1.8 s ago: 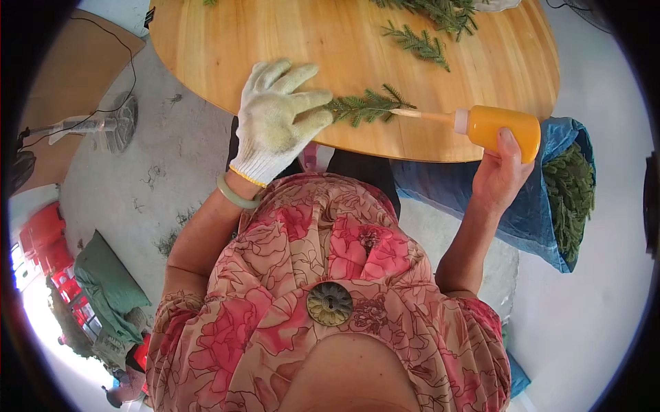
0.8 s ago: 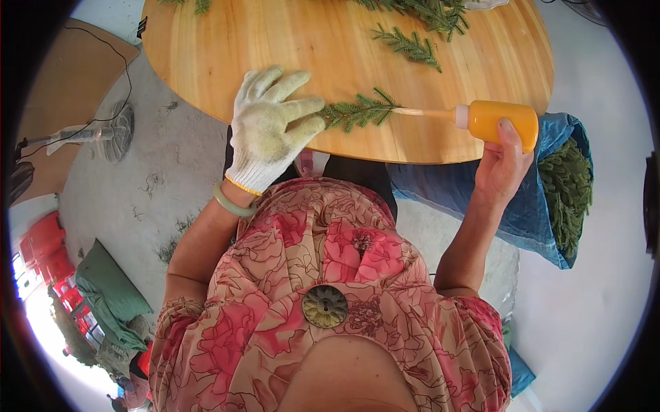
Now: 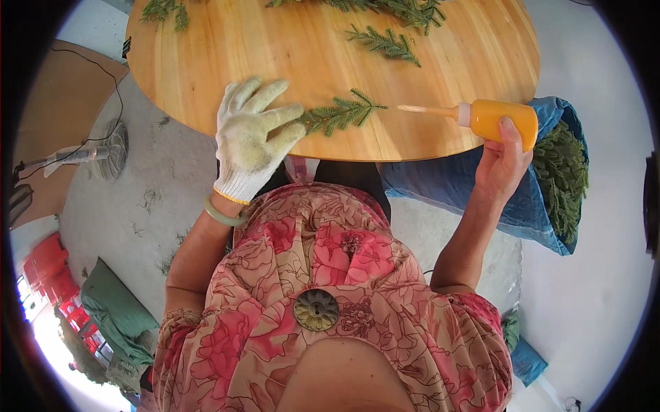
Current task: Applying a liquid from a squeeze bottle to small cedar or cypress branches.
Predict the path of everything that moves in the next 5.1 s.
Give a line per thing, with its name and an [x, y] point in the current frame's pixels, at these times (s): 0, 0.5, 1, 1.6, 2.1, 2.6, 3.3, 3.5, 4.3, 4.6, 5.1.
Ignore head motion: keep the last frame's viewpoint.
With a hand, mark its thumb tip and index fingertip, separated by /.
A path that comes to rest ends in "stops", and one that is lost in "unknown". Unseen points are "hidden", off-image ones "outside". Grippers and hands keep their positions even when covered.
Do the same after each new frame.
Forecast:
orange squeeze bottle: [499, 122] [522, 130] [519, 129] [519, 126] [514, 126] [462, 82] [468, 81] [468, 78] [491, 84] [474, 77] [390, 50]
small evergreen sprig: [339, 114] [335, 112] [242, 62] [199, 8] [199, 8] hidden hidden hidden hidden hidden hidden
small evergreen sprig: [386, 44] [386, 44] [386, 44] [386, 44] [355, 80] [320, 95] [319, 81] [319, 80] [348, 85] [343, 87] [340, 86]
left hand: [297, 129]/[294, 110] [292, 124]/[287, 106] [212, 85]/[203, 87] [318, 42]/[323, 22] [318, 91]/[324, 62] [289, 121]/[280, 81] [309, 158]/[297, 99] [310, 158]/[298, 101] [375, 179]/[369, 113] [366, 178]/[368, 115] [342, 176]/[354, 118]
right hand: [507, 120]/[511, 106] [532, 133]/[532, 119] [530, 134]/[522, 116] [532, 131]/[525, 116] [528, 133]/[520, 113] [479, 83]/[466, 65] [489, 79]/[474, 66] [488, 76]/[473, 63] [512, 85]/[493, 72] [501, 77]/[475, 61] [413, 41]/[389, 41]

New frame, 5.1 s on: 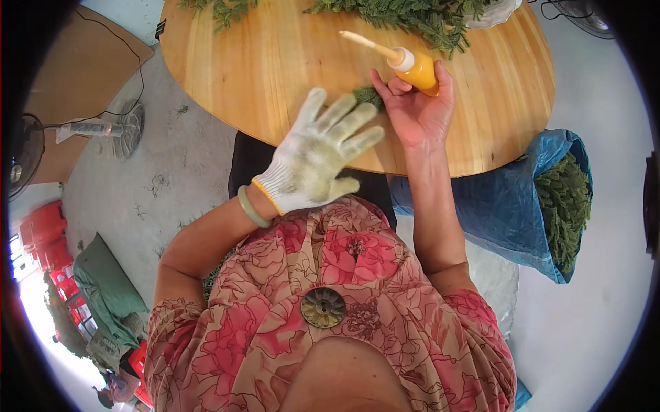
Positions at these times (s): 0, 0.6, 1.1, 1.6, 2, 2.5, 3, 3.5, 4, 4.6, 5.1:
orange squeeze bottle: [417, 70] [413, 71] [489, 96] [464, 96] [456, 93] [461, 94] [453, 92] [469, 99] [488, 105] [504, 96] [484, 80]
left hand: [358, 183]/[376, 130] [350, 174]/[346, 113] [353, 172]/[348, 112] [349, 174]/[348, 114] [350, 175]/[349, 114] [347, 176]/[347, 114] stops
right hand: [439, 64]/[416, 61] [438, 65]/[411, 60] [504, 95]/[493, 80] [471, 92]/[472, 83] [458, 88]/[464, 77] [465, 90]/[468, 76] [451, 90]/[462, 78] [468, 95]/[480, 82] [490, 101]/[498, 89] [513, 90]/[512, 82] [489, 75]/[489, 65]

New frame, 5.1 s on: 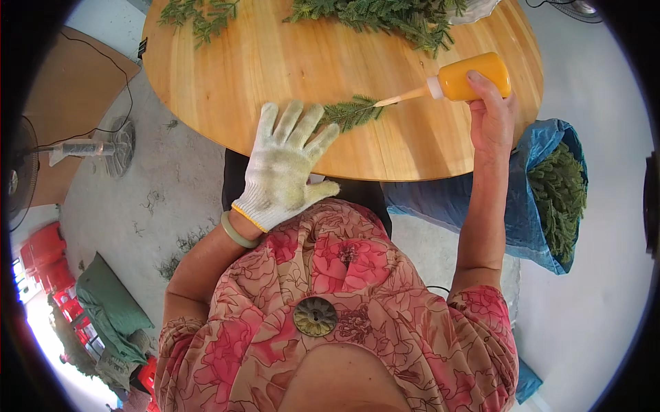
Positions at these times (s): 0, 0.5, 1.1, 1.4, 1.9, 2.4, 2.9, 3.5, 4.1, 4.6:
orange squeeze bottle: [470, 78] [487, 84] [502, 96] [531, 123] [520, 135] [518, 134] [521, 138] [493, 141] [484, 134] [432, 125]
small evergreen sprig: [350, 112] [350, 111] [352, 112] [339, 111] [246, 57] stops
small evergreen sprig: hidden hidden hidden hidden hidden [374, 18] [380, 124] [385, 153] [382, 148] [374, 150]
left hand: [335, 188]/[332, 127] [336, 186]/[330, 125] [332, 183]/[330, 124] [340, 183]/[326, 121] [263, 72]/[229, 49] [371, 23]/[346, 9] [358, 140]/[352, 128] [369, 162]/[357, 141] [365, 163]/[354, 142] [349, 173]/[337, 156]
right hand: [475, 73]/[475, 62] [489, 78]/[491, 69] [506, 90]/[507, 83] [536, 127]/[533, 114] [527, 137]/[524, 126] [528, 138]/[522, 123] [530, 143]/[525, 127] [504, 144]/[499, 127] [505, 134]/[485, 121] [455, 122]/[426, 110]

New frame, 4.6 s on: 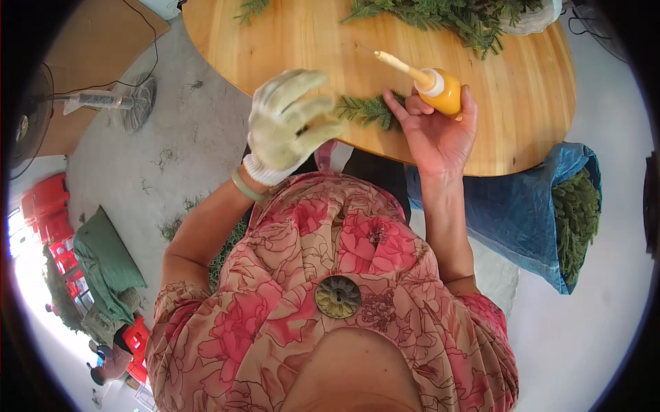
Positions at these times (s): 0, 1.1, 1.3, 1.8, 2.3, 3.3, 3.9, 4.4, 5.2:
orange squeeze bottle: [440, 91] [461, 90] [497, 109] [439, 86] [435, 87] [434, 87] [502, 116] [479, 123] [485, 129]
left hand: [337, 129]/[324, 104] [337, 159]/[369, 120] [336, 162]/[369, 121] [339, 160]/[367, 121] [359, 153]/[367, 109] [353, 168]/[362, 115] stops
right hand: [467, 90]/[435, 73] [487, 86]/[456, 75] [525, 112]/[500, 95] [467, 82]/[439, 72] [460, 80]/[432, 73] [459, 78]/[431, 72] [520, 118]/[506, 98] [485, 121]/[488, 107] [489, 129]/[496, 117]

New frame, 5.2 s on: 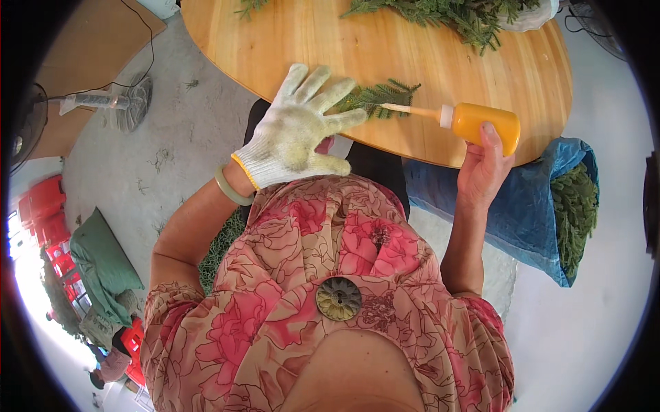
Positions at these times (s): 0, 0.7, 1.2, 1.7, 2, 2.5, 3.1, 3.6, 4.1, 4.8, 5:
orange squeeze bottle: [482, 126] [486, 126] [495, 129] [507, 130] [508, 127] [517, 126] [527, 161] [538, 150] [542, 150] [548, 163] [547, 166]
small evergreen sprig: [376, 99] [377, 99] [379, 99] [379, 98] [379, 98] [378, 97] [305, 5] outside stops
small evergreen sprig: hidden hidden hidden hidden hidden hidden [401, 25] [401, 25] [408, 85] [415, 98] [462, 98]
left hand: [351, 169]/[359, 112] [350, 171]/[357, 111] [348, 172]/[355, 113] [345, 170]/[357, 114] [347, 174]/[352, 115] [344, 169]/[350, 114] [315, 72]/[292, 26] [392, 57]/[388, 28] [409, 115]/[398, 89] [451, 95]/[470, 85] [452, 108]/[440, 91]
right hand: [485, 125]/[492, 114] [488, 124]/[497, 115] [499, 127]/[506, 118] [512, 127]/[517, 118] [516, 126]/[517, 115] [525, 126]/[523, 116] [538, 166]/[530, 150] [551, 156]/[542, 141] [555, 157]/[548, 141] [563, 172]/[552, 150] [563, 175]/[553, 154]

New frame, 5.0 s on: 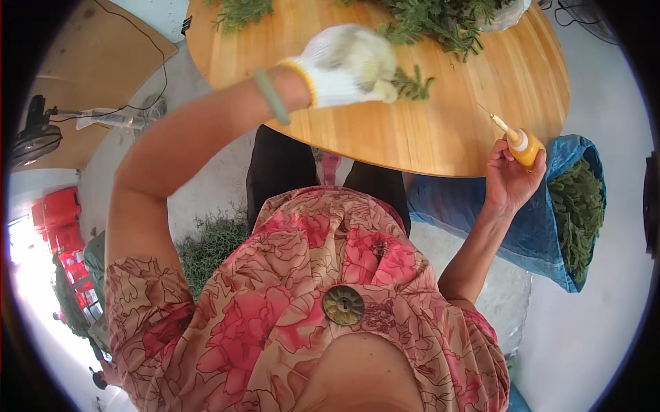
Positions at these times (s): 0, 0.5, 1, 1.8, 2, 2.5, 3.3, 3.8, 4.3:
orange squeeze bottle: [525, 148] [512, 125] [490, 111] [479, 108] [473, 103] [467, 99] [483, 104] [493, 108] [484, 87]
small evergreen sprig: [405, 84] [380, 95] [379, 94] [375, 92] [375, 91] [375, 90] [376, 89] hidden hidden
left hand: [388, 93]/[371, 77] [349, 142]/[342, 83] [357, 163]/[366, 103] stops
right hand: [544, 154]/[530, 135] [533, 129]/[512, 108] [513, 112]/[490, 95] [488, 104]/[484, 96] [479, 97]/[479, 90] [470, 94]/[474, 85] [487, 98]/[492, 92] [498, 103]/[502, 96] [487, 82]/[490, 73]

